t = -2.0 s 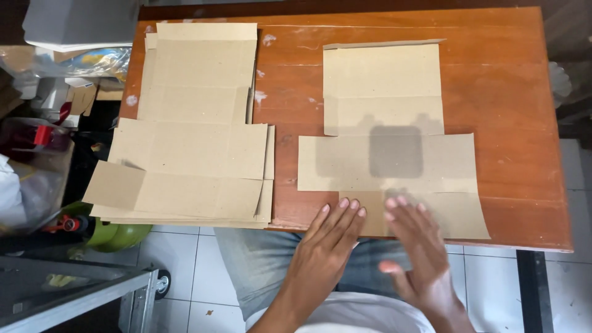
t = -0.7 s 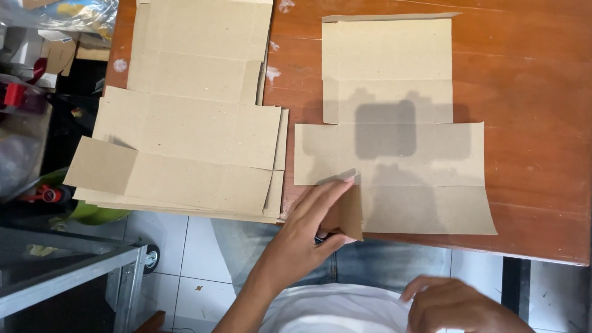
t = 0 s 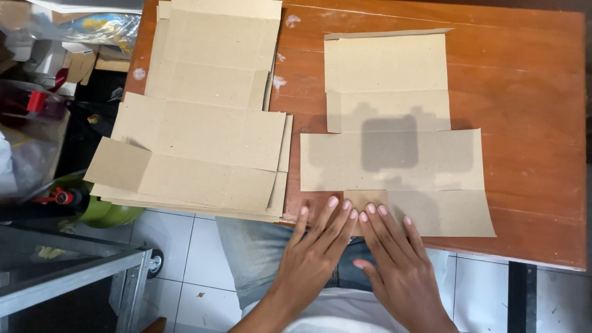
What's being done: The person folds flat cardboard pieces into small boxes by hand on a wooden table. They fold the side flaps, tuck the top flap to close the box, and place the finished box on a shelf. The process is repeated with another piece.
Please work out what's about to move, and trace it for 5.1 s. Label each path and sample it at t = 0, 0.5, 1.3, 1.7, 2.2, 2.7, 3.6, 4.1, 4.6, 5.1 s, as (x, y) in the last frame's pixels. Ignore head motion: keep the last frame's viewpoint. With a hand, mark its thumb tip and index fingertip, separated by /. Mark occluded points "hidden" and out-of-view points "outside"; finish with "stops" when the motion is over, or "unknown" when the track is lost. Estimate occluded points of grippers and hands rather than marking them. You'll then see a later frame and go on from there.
brown cardboard box blank: (390, 137) (385, 142) (406, 163) (397, 159) (395, 158) (394, 152) (406, 149) (401, 154) (393, 145) (397, 144)
left hand: (337, 238)/(356, 213) (331, 240)/(353, 217) (345, 222)/(336, 190) (360, 221)/(370, 193) (377, 249)/(363, 191) (373, 256)/(365, 212) (375, 242)/(366, 213) (379, 179)/(363, 140) (384, 184)/(358, 143) (383, 182)/(361, 139)
right hand: (355, 260)/(360, 218) (353, 258)/(355, 211) (389, 251)/(375, 252) (384, 256)/(374, 255) (356, 199)/(359, 150) (355, 223)/(356, 170) (368, 178)/(367, 137) (377, 181)/(372, 143) (349, 137)/(341, 104) (359, 117)/(347, 81)

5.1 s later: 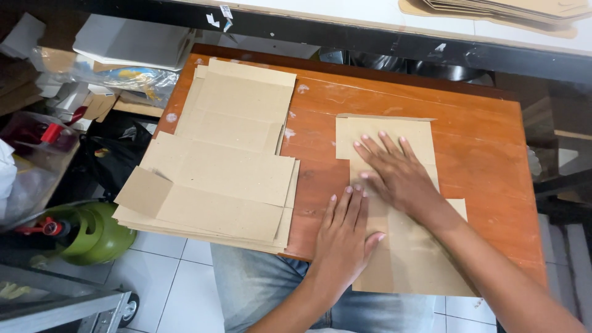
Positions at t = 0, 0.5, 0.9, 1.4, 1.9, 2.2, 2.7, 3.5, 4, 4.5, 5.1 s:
brown cardboard box blank: (395, 200) (399, 201) (398, 204) (396, 205) (389, 206) (389, 206) (390, 206) (391, 202) (390, 201) (392, 197) (409, 194)
left hand: (383, 233)/(365, 193) (387, 206)/(349, 163) (381, 173)/(355, 134) (375, 179)/(368, 152) (376, 197)/(353, 168) (375, 199)/(353, 171) (375, 200)/(355, 171) (376, 197)/(353, 167) (373, 196)/(351, 164) (377, 194)/(355, 165) (399, 150)/(381, 127)
right hand: (363, 176)/(353, 146) (361, 159)/(365, 124) (364, 158)/(369, 126) (370, 154)/(359, 133) (352, 162)/(338, 146) (330, 154)/(340, 125) (340, 166)/(345, 142) (340, 134)/(344, 118) (329, 139)/(343, 111) (325, 130)/(343, 108) (415, 129)/(447, 107)

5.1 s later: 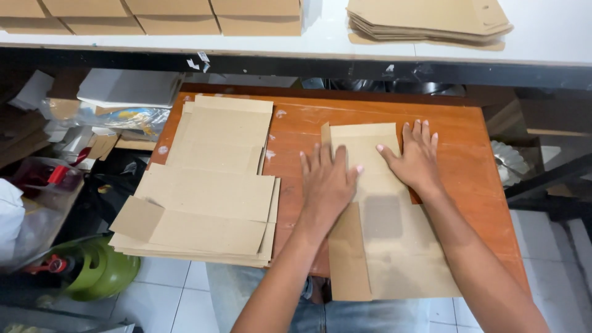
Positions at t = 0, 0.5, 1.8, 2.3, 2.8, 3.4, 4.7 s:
brown cardboard box blank: (377, 207) (372, 201) (364, 195) stops
left hand: (359, 168)/(343, 148) (368, 150)/(356, 129) (359, 140)/(362, 125) (361, 138)/(362, 124) (363, 142)/(367, 129) (363, 141)/(366, 128) (371, 145)/(366, 126)
right hand: (377, 146)/(405, 123) (377, 140)/(386, 114) (358, 138)/(366, 129) (381, 140)/(380, 118) (376, 150)/(368, 147) (368, 171)/(370, 149) (386, 174)/(389, 150)

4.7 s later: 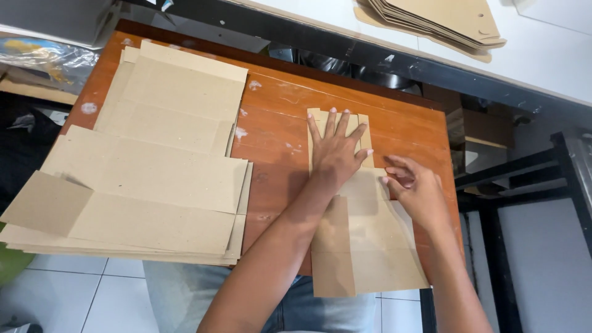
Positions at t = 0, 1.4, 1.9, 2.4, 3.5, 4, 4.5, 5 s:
brown cardboard box blank: (355, 196) (351, 197) (354, 203) (362, 207) (346, 203) (343, 203) (345, 201) (342, 193)
left hand: (370, 148)/(365, 126) (372, 158)/(379, 137) (374, 163)/(381, 138) (379, 168)/(388, 145) (376, 207)/(395, 166) (374, 207)/(393, 165) (378, 210)/(395, 164) (362, 186)/(399, 175)
right hand: (382, 181)/(387, 156) (368, 187)/(375, 164) (365, 206)/(375, 181) (404, 237)/(425, 208) (374, 252)/(374, 228) (377, 243)/(382, 211) (375, 234)/(379, 207) (416, 269)/(457, 244)

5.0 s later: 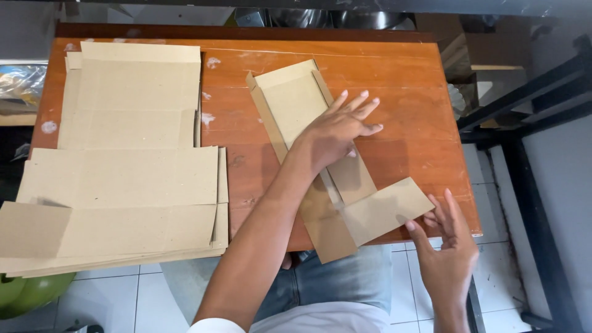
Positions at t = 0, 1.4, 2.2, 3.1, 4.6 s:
brown cardboard box blank: (319, 159) (314, 150) (310, 162) (310, 148) (347, 201)
left hand: (342, 147)/(381, 126) (350, 198)/(387, 153) (312, 225)/(322, 184) (286, 199)/(278, 174) (296, 176)/(273, 132)
right hand: (406, 224)/(448, 190) (372, 218)/(367, 186) (372, 241)/(385, 157) (364, 182)/(363, 142) (376, 181)/(394, 140)

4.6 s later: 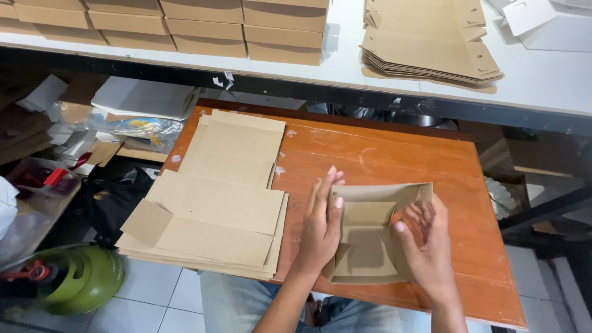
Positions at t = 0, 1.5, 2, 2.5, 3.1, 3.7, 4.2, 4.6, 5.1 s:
brown cardboard box blank: (375, 233) (378, 254) (373, 259) (373, 254) (390, 252) (394, 265) (388, 255) stops
left hand: (339, 200)/(329, 168) (342, 218)/(342, 205) (337, 228)/(321, 204) (338, 214)/(346, 196) (349, 228)/(368, 220) (372, 308)/(387, 297) (344, 281)/(363, 276) (345, 279)/(361, 274) (343, 275)/(361, 269)
right hand: (401, 225)/(419, 197) (432, 201)/(452, 204) (428, 218)/(437, 217) (439, 238)/(437, 195) (415, 288)/(417, 233) (417, 275)/(430, 236) (436, 279)/(440, 254) (456, 281)/(434, 257) (437, 289)/(438, 269)

